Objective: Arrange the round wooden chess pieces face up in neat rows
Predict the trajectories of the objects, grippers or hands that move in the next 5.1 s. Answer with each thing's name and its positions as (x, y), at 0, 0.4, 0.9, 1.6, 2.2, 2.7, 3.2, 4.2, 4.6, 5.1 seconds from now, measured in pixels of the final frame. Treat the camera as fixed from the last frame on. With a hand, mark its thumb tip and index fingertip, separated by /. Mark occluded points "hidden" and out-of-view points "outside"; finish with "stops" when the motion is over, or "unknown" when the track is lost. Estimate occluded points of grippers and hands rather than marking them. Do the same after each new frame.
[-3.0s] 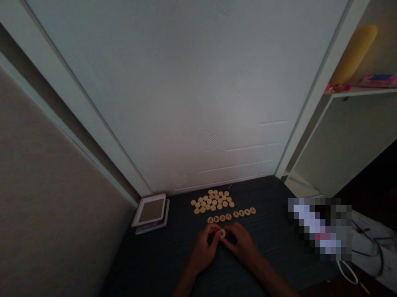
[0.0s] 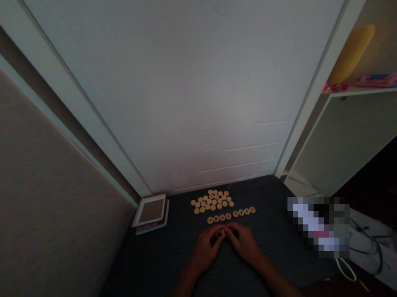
round wooden chess piece: (223, 232) (223, 230) (224, 231) (224, 231) (223, 231) (223, 230) (224, 231) (224, 229) (239, 228) (258, 219)
right hand: (226, 230)/(223, 232) (226, 229)/(222, 229) (224, 231)/(222, 229) (226, 232)/(222, 228) (227, 228)/(223, 231) (227, 229)/(223, 229) (223, 233)/(223, 232) (224, 231)/(223, 229) (240, 229)/(238, 229) (260, 218)/(258, 218)

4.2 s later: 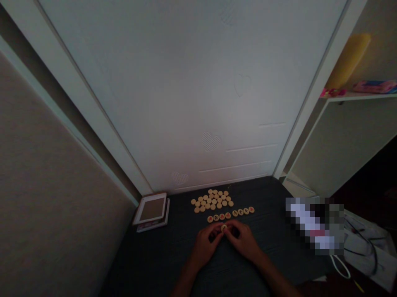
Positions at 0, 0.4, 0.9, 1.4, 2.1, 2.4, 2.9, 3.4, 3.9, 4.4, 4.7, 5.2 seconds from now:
round wooden chess piece: (224, 228) (239, 227) (257, 218) (255, 215) stops
round wooden chess piece: (193, 201) (193, 201) (193, 201) (193, 201) (193, 201) (196, 200) (189, 220) (224, 234) (223, 232) (223, 233) (224, 230) (224, 234)
left hand: (224, 234)/(225, 226) (222, 234)/(224, 228) (223, 232)/(226, 231) (223, 232)/(226, 232) (217, 225)/(219, 223) (196, 206)/(200, 202) (191, 223)/(193, 220) (227, 235)/(228, 233) (225, 232)/(226, 231) (224, 229)/(225, 230) (224, 230)/(225, 229) (225, 231)/(224, 233)
right hand: (225, 230)/(223, 228) (239, 228)/(238, 228) (259, 218)/(257, 217) (254, 215)/(255, 215) (261, 212)/(259, 214) (259, 214)/(257, 217) (256, 219)/(254, 223) (228, 243)/(222, 235) (225, 236)/(223, 234) (225, 238)/(222, 233) (226, 237)/(222, 228) (224, 240)/(220, 232)

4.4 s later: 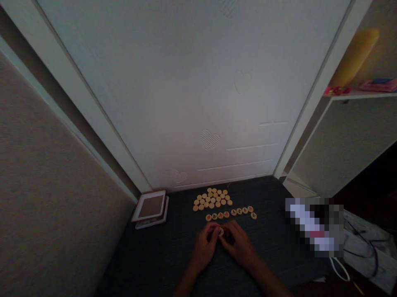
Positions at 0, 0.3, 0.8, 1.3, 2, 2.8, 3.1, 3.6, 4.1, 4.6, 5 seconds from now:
right hand: (222, 237)/(220, 231) (224, 236)/(219, 226) (222, 239)/(218, 231) (224, 235)/(220, 225) (223, 238)/(217, 225) (225, 232)/(223, 226) (225, 231)/(223, 227) (225, 229)/(225, 229) (226, 230)/(224, 228) (225, 231)/(223, 228) (222, 236)/(220, 231)

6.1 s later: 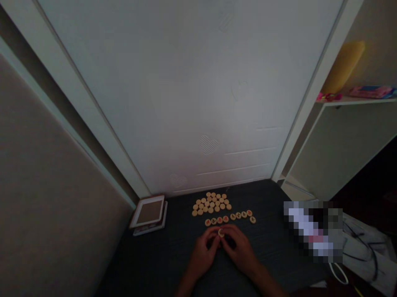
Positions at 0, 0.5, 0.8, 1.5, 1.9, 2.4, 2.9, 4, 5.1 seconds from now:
round wooden chess piece: (221, 233) (237, 231) (243, 225) (247, 221) stops
round wooden chess piece: (194, 213) (194, 213) (194, 213) (194, 213) (194, 213) (194, 213) (194, 214) (222, 241) (222, 239)
left hand: (221, 236)/(223, 230) (220, 238)/(222, 236) (221, 239)/(223, 238) (222, 238)/(224, 239) (222, 238)/(224, 238) (213, 229)/(215, 228) (195, 219)/(196, 217) (223, 246)/(224, 243) (220, 241)/(224, 238)
right hand: (224, 240)/(219, 234) (240, 239)/(238, 232) (245, 234)/(241, 226) (248, 235)/(244, 223) (248, 235)/(245, 224) (246, 239)/(241, 233) (246, 239)/(240, 235) (225, 243)/(222, 240) (224, 242)/(221, 239)

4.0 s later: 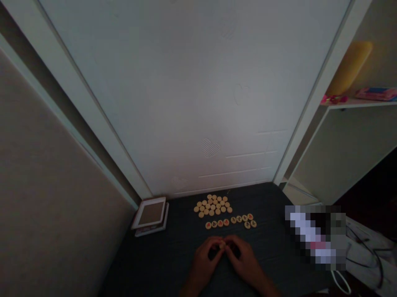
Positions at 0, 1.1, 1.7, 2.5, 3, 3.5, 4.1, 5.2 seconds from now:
left hand: (223, 249)/(224, 247) (221, 245)/(224, 242) (223, 248)/(225, 241) (223, 248)/(224, 240) (223, 248)/(223, 239) (223, 248)/(223, 239) (223, 248)/(224, 239) (224, 249)/(225, 242)

